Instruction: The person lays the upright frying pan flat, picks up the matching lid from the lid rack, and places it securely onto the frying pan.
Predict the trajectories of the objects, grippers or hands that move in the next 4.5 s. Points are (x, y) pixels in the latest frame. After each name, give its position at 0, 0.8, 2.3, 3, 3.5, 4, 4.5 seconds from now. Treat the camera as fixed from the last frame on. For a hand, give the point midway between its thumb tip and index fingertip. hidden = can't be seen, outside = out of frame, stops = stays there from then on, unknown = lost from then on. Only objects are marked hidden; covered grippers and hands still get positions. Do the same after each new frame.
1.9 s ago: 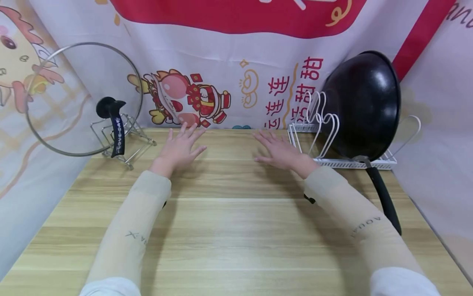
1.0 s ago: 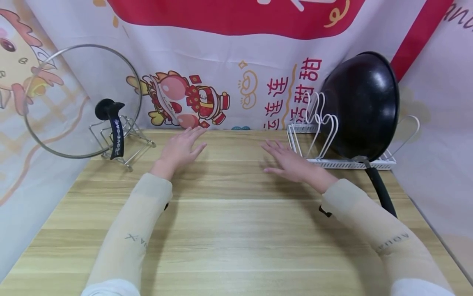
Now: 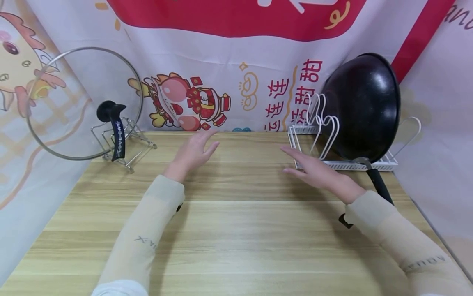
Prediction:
left hand: (216, 136) (232, 135) (258, 133) (269, 137) (283, 138) (299, 136) (309, 134)
right hand: (278, 158) (295, 157) (309, 156) (307, 156) stops

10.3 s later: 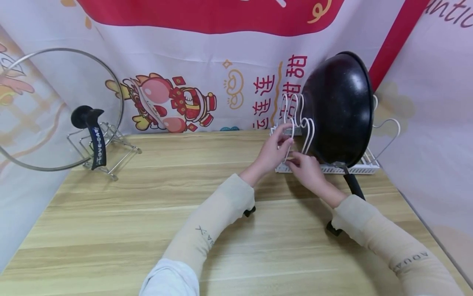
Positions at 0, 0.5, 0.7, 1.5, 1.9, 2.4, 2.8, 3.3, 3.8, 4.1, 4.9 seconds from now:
white wire pan rack: (322, 150) (322, 151) (321, 152) (319, 153) (318, 153) (317, 153) (317, 153) (315, 153) stops
left hand: (289, 131) (288, 133) (288, 133) (286, 135) (285, 135) (284, 136) (284, 136) (281, 135) stops
right hand: (282, 158) (281, 159) (281, 159) (279, 161) (278, 162) (275, 162) (275, 161) (272, 161) stops

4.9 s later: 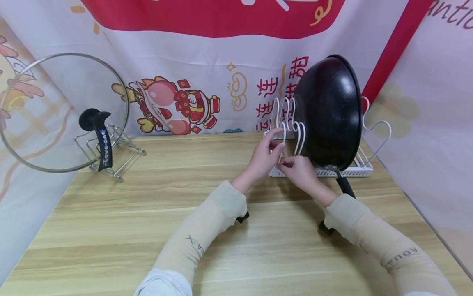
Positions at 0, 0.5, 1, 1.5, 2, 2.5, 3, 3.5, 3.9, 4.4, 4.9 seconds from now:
left hand: (280, 137) (281, 136) (278, 136) (276, 137) (273, 137) (271, 137) (270, 137) (269, 137) (270, 143) (268, 145) (267, 151)
right hand: (273, 163) (273, 163) (271, 163) (268, 164) (266, 163) (264, 164) (264, 164) (264, 167) (264, 167) (267, 167) (267, 177)

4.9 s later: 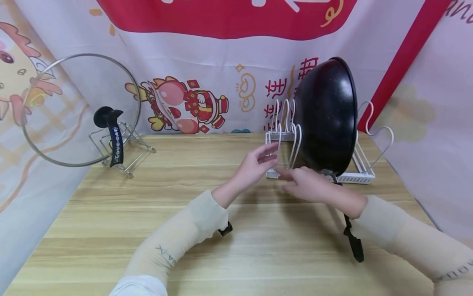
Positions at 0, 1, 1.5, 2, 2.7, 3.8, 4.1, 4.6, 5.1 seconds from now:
left hand: (274, 152) (278, 159) (284, 168) (292, 172) (306, 183) (326, 190) (329, 188) (335, 189) (343, 192)
right hand: (274, 177) (295, 191) (316, 199) (335, 194) (349, 200) (342, 221) (341, 223) (343, 226) (346, 228)

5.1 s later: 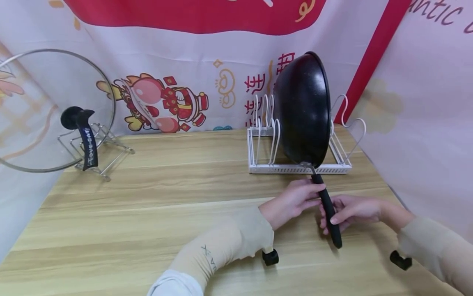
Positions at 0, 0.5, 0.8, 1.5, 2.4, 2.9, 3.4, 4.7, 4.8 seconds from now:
black frying pan: (302, 113) (302, 114) (302, 114) (303, 114) (303, 112) (303, 109) (305, 104) (309, 91) (309, 89)
left hand: (321, 184) (321, 183) (322, 182) (322, 184) (324, 184) (325, 183) (326, 181) (328, 173) (328, 172)

